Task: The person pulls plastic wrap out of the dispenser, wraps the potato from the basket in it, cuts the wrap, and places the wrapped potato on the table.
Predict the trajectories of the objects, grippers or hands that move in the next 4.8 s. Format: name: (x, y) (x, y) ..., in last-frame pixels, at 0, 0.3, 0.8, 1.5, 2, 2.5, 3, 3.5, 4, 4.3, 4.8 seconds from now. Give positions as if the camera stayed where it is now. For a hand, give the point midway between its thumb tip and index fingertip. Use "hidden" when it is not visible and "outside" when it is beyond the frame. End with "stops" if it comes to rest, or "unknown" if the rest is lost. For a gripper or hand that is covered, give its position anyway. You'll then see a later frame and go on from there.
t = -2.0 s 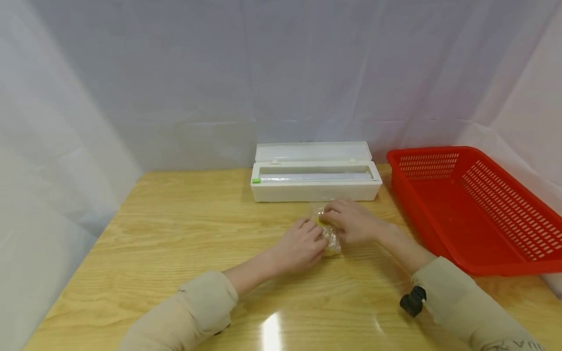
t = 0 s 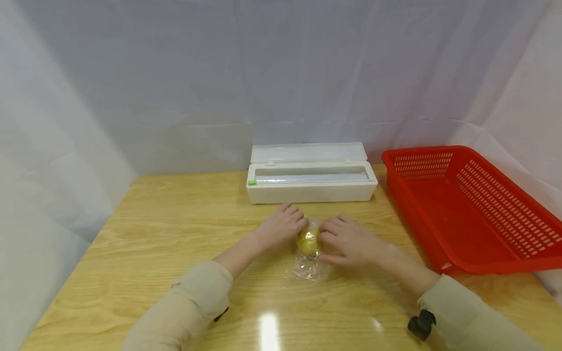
clear plastic wrap sheet: (309, 253) (309, 254) (309, 253) (311, 249) (311, 247) (312, 245) (312, 245) (314, 239) stops
left hand: (293, 223) (293, 224) (288, 245) (299, 256) (304, 256) (303, 258) (305, 253) (304, 245) (301, 241) (297, 239) (298, 234)
right hand: (310, 247) (315, 244) (316, 259) (305, 262) (304, 264) (306, 254) (305, 252) (309, 246) (309, 240) (310, 236) (309, 233)

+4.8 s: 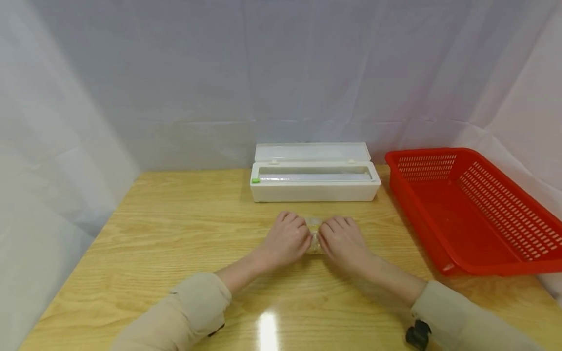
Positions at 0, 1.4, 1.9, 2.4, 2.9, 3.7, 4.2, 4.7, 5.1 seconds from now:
left hand: (300, 232) (302, 221) (301, 222) (301, 221) (300, 220) (300, 218) (300, 220) (299, 217) (299, 227)
right hand: (312, 231) (310, 227) (310, 225) (309, 223) (308, 221) (307, 220) (307, 221) (303, 226) (301, 231)

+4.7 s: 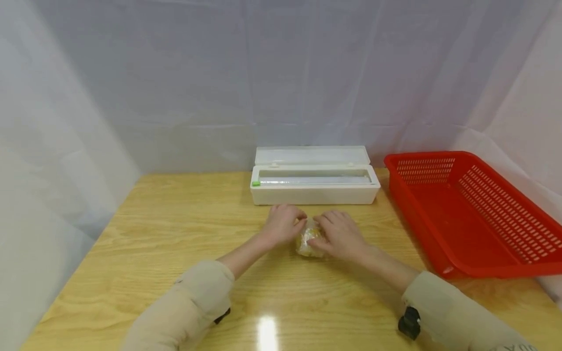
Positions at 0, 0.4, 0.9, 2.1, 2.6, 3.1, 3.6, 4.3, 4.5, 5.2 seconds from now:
left hand: (299, 219) (299, 229) (299, 229) (295, 223) (297, 224) (298, 227) (299, 237) stops
right hand: (303, 228) (301, 233) (301, 236) (312, 224) (307, 222) (305, 223) (309, 237) stops

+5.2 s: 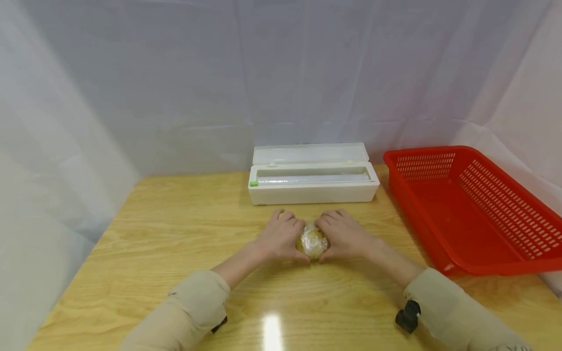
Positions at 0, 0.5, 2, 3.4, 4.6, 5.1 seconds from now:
left hand: (299, 241) (298, 241) (294, 239) (288, 238) (292, 242) (292, 234)

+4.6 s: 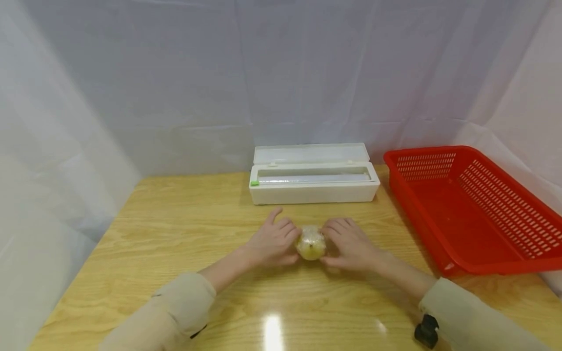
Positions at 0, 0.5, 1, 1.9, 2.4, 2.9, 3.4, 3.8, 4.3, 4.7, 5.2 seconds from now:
right hand: (311, 244) (312, 234) (307, 231) (307, 238) (307, 240) (308, 239) (309, 235) (314, 233) (313, 234) (314, 237) (314, 240)

